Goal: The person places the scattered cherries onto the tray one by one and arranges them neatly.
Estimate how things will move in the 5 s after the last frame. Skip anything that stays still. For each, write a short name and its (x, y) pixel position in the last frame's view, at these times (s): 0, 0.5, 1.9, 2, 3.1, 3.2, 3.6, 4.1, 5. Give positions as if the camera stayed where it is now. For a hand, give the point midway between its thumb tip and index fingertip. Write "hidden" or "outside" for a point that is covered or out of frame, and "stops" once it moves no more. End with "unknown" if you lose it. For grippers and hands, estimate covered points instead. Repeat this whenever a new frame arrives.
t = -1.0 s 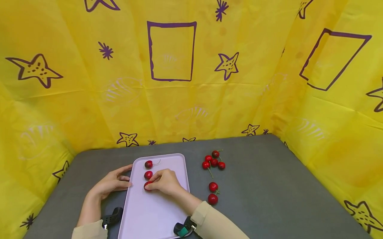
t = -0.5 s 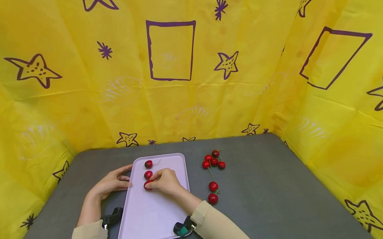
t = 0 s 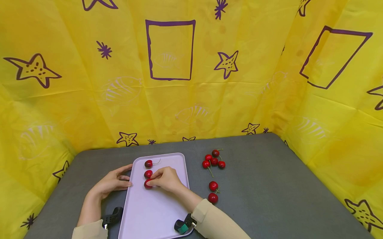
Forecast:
right hand: (145, 183) (149, 179) (193, 157) (199, 157) (219, 177) (219, 179) (219, 185) (219, 190) (219, 191)

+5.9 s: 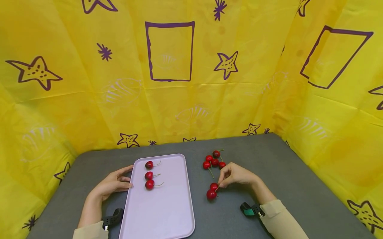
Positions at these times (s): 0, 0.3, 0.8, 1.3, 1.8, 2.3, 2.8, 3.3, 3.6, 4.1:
red cherry with stem: (211, 195) (209, 192) (204, 187) (195, 185) (186, 182) (175, 178) (163, 175) (153, 177) (149, 180) (145, 189)
right hand: (218, 187) (217, 185) (212, 181) (203, 179) (194, 176) (183, 173) (173, 172) (162, 173) (158, 176) (153, 184)

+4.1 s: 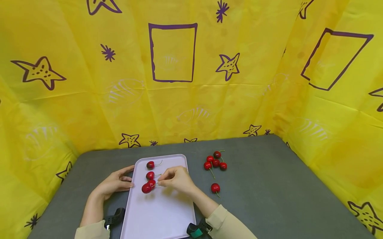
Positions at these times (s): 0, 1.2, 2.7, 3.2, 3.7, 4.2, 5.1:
right hand: (155, 184) (156, 192) (160, 184) (178, 170) (200, 168) (209, 174) (212, 187)

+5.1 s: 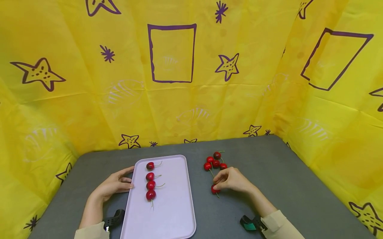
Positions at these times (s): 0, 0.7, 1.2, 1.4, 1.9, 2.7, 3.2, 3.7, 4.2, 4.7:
red cherry with stem: (215, 189) (215, 189) (215, 187) (214, 185) (210, 183) (200, 182) (188, 179) (175, 176) (160, 182) (149, 194)
right hand: (212, 187) (212, 190) (211, 188) (210, 186) (207, 184) (195, 184) (184, 181) (170, 178) (156, 183) (144, 195)

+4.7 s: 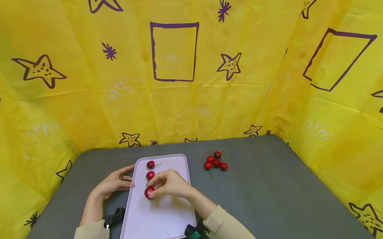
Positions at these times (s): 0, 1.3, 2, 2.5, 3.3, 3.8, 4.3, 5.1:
red cherry with stem: (150, 193) (146, 212) stops
right hand: (145, 194) (140, 215) (142, 216) (145, 210) (161, 188) (184, 167) (205, 157) (222, 155)

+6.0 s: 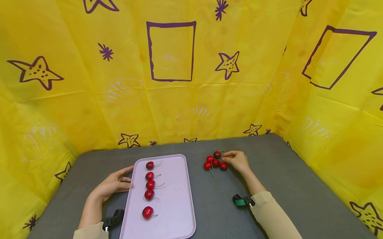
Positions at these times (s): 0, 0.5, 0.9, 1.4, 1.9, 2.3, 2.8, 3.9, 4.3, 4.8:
red cherry with stem: (223, 166) (223, 166) (223, 166) (226, 166) (223, 166) (223, 164) (219, 160) (197, 159) (190, 159) (182, 157)
right hand: (222, 158) (221, 158) (221, 159) (222, 159) (224, 158) (225, 157) (224, 153) (203, 154) (195, 154) (189, 153)

